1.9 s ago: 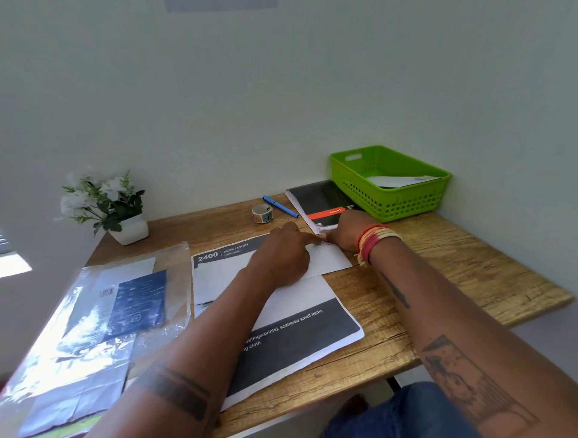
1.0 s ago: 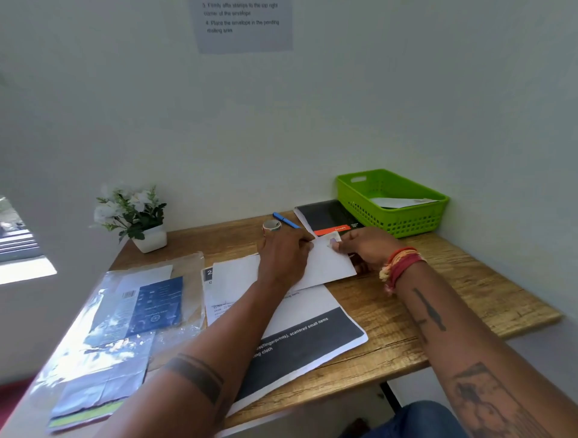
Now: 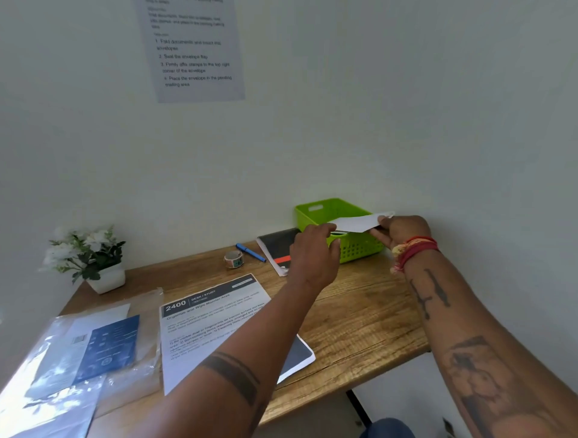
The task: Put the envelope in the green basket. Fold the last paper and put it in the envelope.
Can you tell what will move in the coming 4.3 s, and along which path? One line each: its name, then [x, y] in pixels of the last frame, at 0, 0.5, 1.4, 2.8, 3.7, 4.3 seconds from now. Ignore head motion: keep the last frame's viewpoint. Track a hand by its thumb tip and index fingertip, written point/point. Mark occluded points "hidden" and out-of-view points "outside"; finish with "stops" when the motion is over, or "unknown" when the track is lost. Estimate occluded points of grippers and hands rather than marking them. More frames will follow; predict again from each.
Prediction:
printed paper sheet with dark bands: [226, 334] [226, 334] [235, 315] [205, 320] [205, 324] [203, 328]
left hand: [338, 238]/[335, 226] [297, 254]/[294, 246] [227, 296]/[194, 272] [234, 292]/[243, 289] [249, 291]/[253, 279] [248, 292]/[253, 280]
right hand: [376, 220]/[376, 221] [309, 229]/[316, 242] [242, 272]/[241, 267] [251, 269]/[253, 283] [258, 302]/[267, 293] [274, 333]/[273, 310]

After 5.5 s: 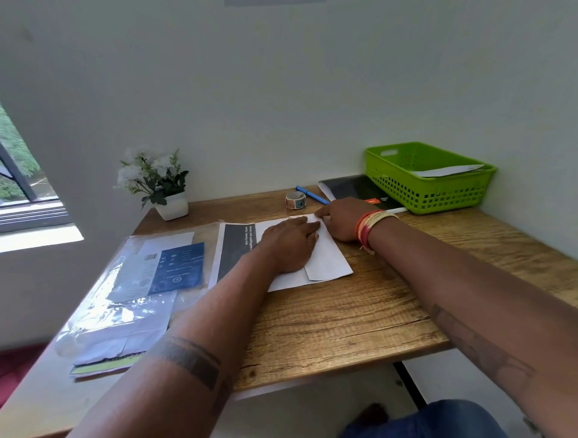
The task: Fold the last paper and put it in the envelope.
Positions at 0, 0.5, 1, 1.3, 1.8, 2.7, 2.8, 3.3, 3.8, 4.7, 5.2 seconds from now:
left hand: [316, 232]/[318, 220] [315, 232]/[310, 216] [310, 230]/[308, 223] [308, 232]/[307, 226] [296, 216]/[301, 220] [272, 230]/[277, 218] [273, 236]/[281, 218] [292, 233]/[283, 218] stops
right hand: [325, 218]/[313, 210] [315, 214]/[317, 205] [319, 198]/[321, 199] [317, 193]/[322, 201] [309, 193]/[306, 210] [293, 234]/[286, 231] [293, 233]/[287, 231] [299, 228]/[302, 225] [303, 243]/[309, 234] [310, 230]/[292, 229] [300, 217]/[292, 218]

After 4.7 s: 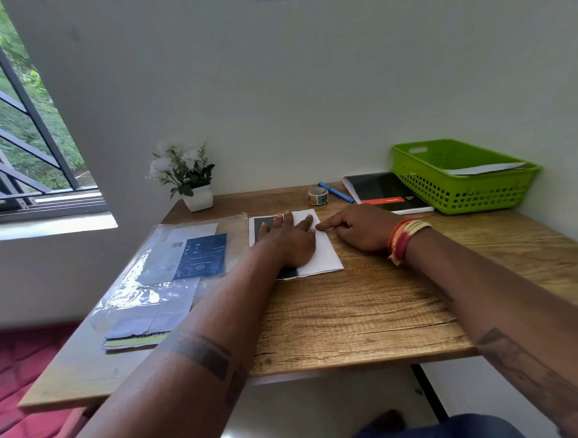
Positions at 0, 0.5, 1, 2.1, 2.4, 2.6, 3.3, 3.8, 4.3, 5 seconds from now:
printed paper sheet with dark bands: [297, 245] [296, 244] [302, 246] [317, 237] [305, 245] stops
left hand: [312, 229]/[309, 213] [313, 228]/[309, 213] [318, 229]/[309, 207] [312, 217]/[310, 208] [294, 190]/[303, 200] [301, 202]/[296, 195] [298, 232]/[308, 212] [296, 234]/[307, 214] [297, 234]/[297, 213] [293, 232]/[294, 214]
right hand: [332, 225]/[313, 223] [322, 212]/[313, 213] [312, 208]/[315, 211] [323, 194]/[329, 188] [305, 201]/[303, 198] [303, 220]/[301, 211] [307, 229]/[317, 226] [329, 260]/[333, 251] [319, 229]/[305, 223] [317, 209]/[305, 205]

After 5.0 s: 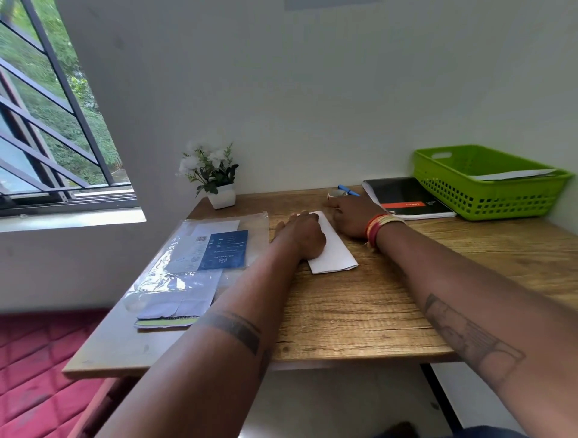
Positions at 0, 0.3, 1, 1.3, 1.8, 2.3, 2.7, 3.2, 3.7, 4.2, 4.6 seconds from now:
printed paper sheet with dark bands: [328, 244] [321, 244] [321, 244] [321, 244] [321, 244] [321, 244] [321, 244] [321, 244] [328, 232] [349, 203] [348, 190]
white envelope with yellow flap strip: [193, 272] [193, 272] [182, 270] [181, 269] [198, 207] [198, 231] [243, 235] [240, 252] stops
left hand: [312, 231]/[314, 215] [284, 220]/[291, 207] [120, 324]/[158, 297] [125, 313]/[147, 285] [180, 177]/[177, 158] [234, 140]/[238, 124] [285, 214]/[282, 187] [293, 233]/[310, 219] [321, 243]/[314, 222] [321, 245]/[309, 222] [322, 244]/[310, 217]
right hand: [337, 210]/[325, 206] [305, 214]/[295, 209] [165, 327]/[169, 321] [171, 317]/[180, 313] [181, 161]/[167, 135] [250, 155]/[255, 158] [306, 212]/[305, 210] [324, 203]/[331, 214] [339, 202]/[347, 202] [351, 194]/[346, 188] [351, 193]/[349, 177]

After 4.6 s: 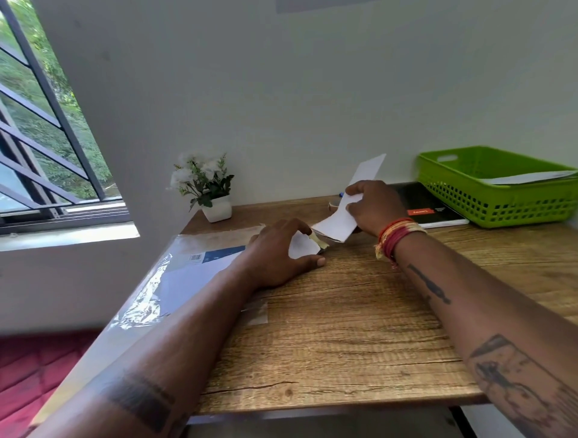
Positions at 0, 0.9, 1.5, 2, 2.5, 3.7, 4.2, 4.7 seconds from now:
printed paper sheet with dark bands: [351, 200] [344, 212] [337, 221] [326, 232] [324, 231] [318, 233] [315, 225] [314, 221]
left hand: [325, 260]/[311, 230] [331, 259]/[315, 233] [329, 257]/[302, 216] [328, 257]/[298, 222] [320, 243]/[302, 220] [294, 247]/[303, 248] [295, 228]/[301, 227] [294, 222]/[300, 220]
right hand: [354, 203]/[351, 185] [334, 215]/[344, 204] [328, 231]/[326, 220] [322, 223]/[322, 224] [342, 220]/[339, 213] [325, 237]/[327, 223] [316, 228]/[322, 220] [328, 215]/[331, 203]

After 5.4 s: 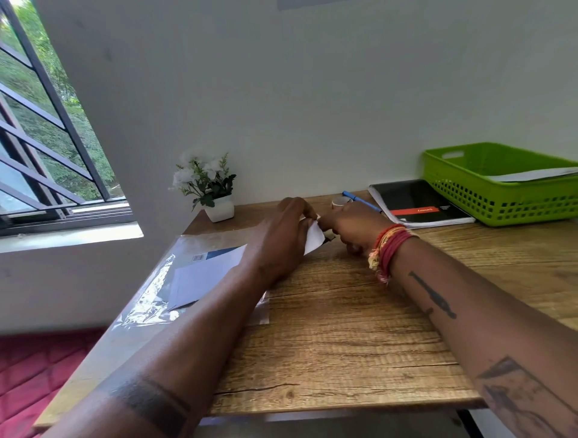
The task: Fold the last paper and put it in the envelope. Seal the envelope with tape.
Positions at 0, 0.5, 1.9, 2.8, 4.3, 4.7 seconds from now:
white envelope with yellow flap strip: [247, 261] [251, 268] [253, 268] [426, 163] [366, 258] [374, 259]
left hand: [309, 217]/[313, 215] [320, 243]/[318, 230] [316, 231]/[313, 234] [335, 152]/[335, 166] [343, 261]/[336, 239] [338, 258]/[329, 251]
right hand: [318, 224]/[327, 232] [330, 235]/[332, 236] [321, 244]/[332, 251] [339, 222]/[359, 154] [412, 258]/[421, 233] [416, 244]/[416, 233]

